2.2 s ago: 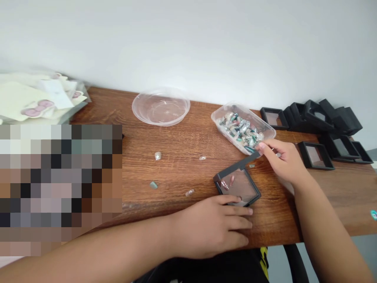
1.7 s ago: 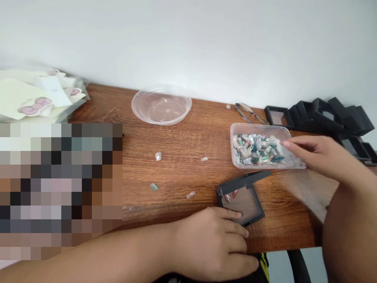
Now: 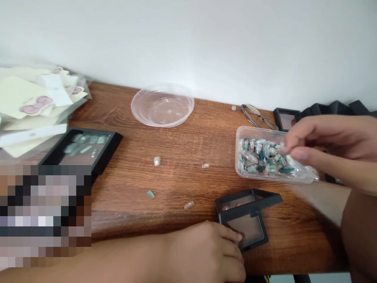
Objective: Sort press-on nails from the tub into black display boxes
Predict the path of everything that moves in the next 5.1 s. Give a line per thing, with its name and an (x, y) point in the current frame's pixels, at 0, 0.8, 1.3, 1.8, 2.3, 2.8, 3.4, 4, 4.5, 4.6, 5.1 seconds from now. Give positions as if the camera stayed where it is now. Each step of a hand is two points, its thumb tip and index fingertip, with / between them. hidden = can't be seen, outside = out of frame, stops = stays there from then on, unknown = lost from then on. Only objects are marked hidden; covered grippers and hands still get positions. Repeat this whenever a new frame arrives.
black hinged display box: (242, 221) (241, 227) (241, 227) (241, 227) (243, 210) (240, 208) stops
pink press-on nail: (282, 149) (306, 225) outside outside (244, 208) (241, 207) (239, 204) hidden hidden hidden hidden
left hand: outside outside outside outside (246, 281)/(246, 277) (245, 281)/(245, 278) (244, 280)/(247, 277) stops
right hand: (288, 154)/(286, 160) (315, 227)/(326, 242) outside outside (242, 209)/(259, 221) (241, 214)/(257, 218) (250, 203)/(252, 207) (240, 211)/(242, 212) (238, 208)/(234, 208) (240, 208)/(232, 208) (243, 208)/(237, 221)

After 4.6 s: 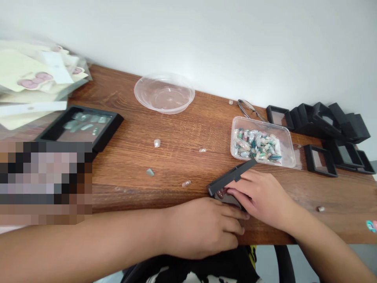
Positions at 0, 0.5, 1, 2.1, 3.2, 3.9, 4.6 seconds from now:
right hand: (232, 187)/(225, 189) (235, 187)/(228, 200) (229, 197)/(223, 197) (238, 189)/(250, 194) (267, 162)/(264, 166) (254, 140)/(248, 140) (252, 141)/(245, 135)

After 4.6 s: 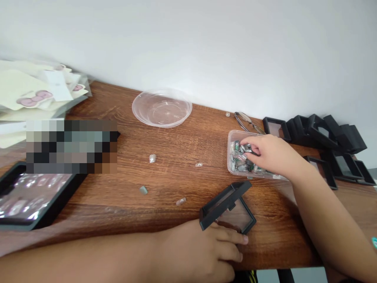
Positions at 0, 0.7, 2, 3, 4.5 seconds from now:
pink press-on nail: hidden hidden hidden (247, 148) (234, 203)
left hand: (227, 281)/(229, 278) (226, 278)/(228, 276) (225, 275)/(227, 275) (224, 278)/(227, 276) (227, 274)/(232, 276)
right hand: (249, 153)/(242, 147) (247, 155)/(245, 155) (245, 156)/(243, 158) (248, 150)/(240, 148) (243, 206)/(237, 206)

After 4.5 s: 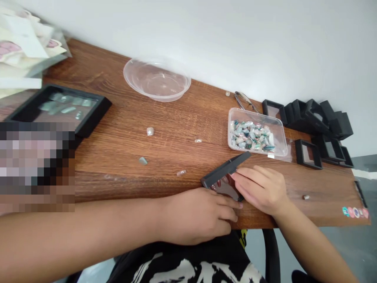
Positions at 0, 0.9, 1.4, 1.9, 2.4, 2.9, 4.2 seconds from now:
pink glitter press-on nail: hidden hidden hidden hidden (262, 129) (242, 179) (234, 177)
right hand: (240, 178)/(235, 178) (236, 181)/(230, 180) (256, 142)/(254, 137) (245, 140)/(247, 140) (261, 131)/(262, 135) (243, 184)/(246, 189) (236, 175)/(247, 179)

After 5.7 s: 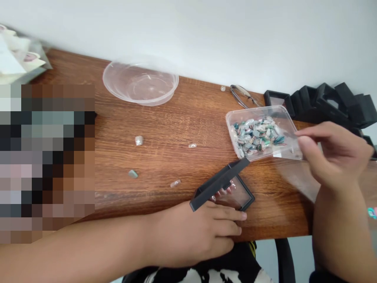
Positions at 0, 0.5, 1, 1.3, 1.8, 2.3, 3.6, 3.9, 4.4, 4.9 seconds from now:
clear rectangular tub of press-on nails: (262, 134) (270, 142) (271, 142) (271, 142) (271, 142) (271, 142) (276, 143) (276, 145) (277, 146) (277, 150)
right hand: (297, 140)/(295, 139) (295, 138)/(292, 143) (260, 158)/(247, 150) (259, 157)/(253, 156) (262, 155)/(249, 145) (266, 153)/(256, 149) (267, 156)/(260, 159) (266, 155)/(260, 157) (268, 154)/(263, 154) (268, 160)/(263, 156)

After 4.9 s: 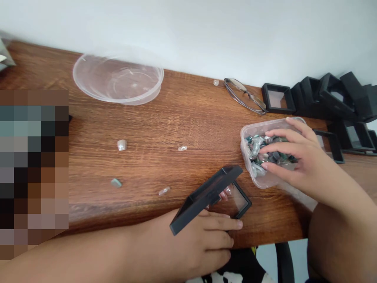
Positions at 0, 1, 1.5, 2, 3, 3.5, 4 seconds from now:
black hinged display box: (217, 200) (217, 200) (213, 197) (209, 199) (207, 197) (207, 197) (210, 195)
shiny pink press-on nail: hidden (285, 144) (296, 141) (241, 194) (215, 208) (205, 214) (205, 214)
left hand: (219, 257)/(228, 257) (223, 259)/(232, 259) (225, 266)/(228, 252) (225, 277)/(234, 265) (222, 272)/(220, 264) (223, 271)/(220, 265) (219, 267)/(221, 262)
right hand: (266, 162)/(262, 157) (287, 144)/(285, 151) (301, 136)/(305, 140) (247, 198)/(240, 203) (204, 215)/(210, 211) (205, 218)/(206, 212) (206, 216)/(206, 214)

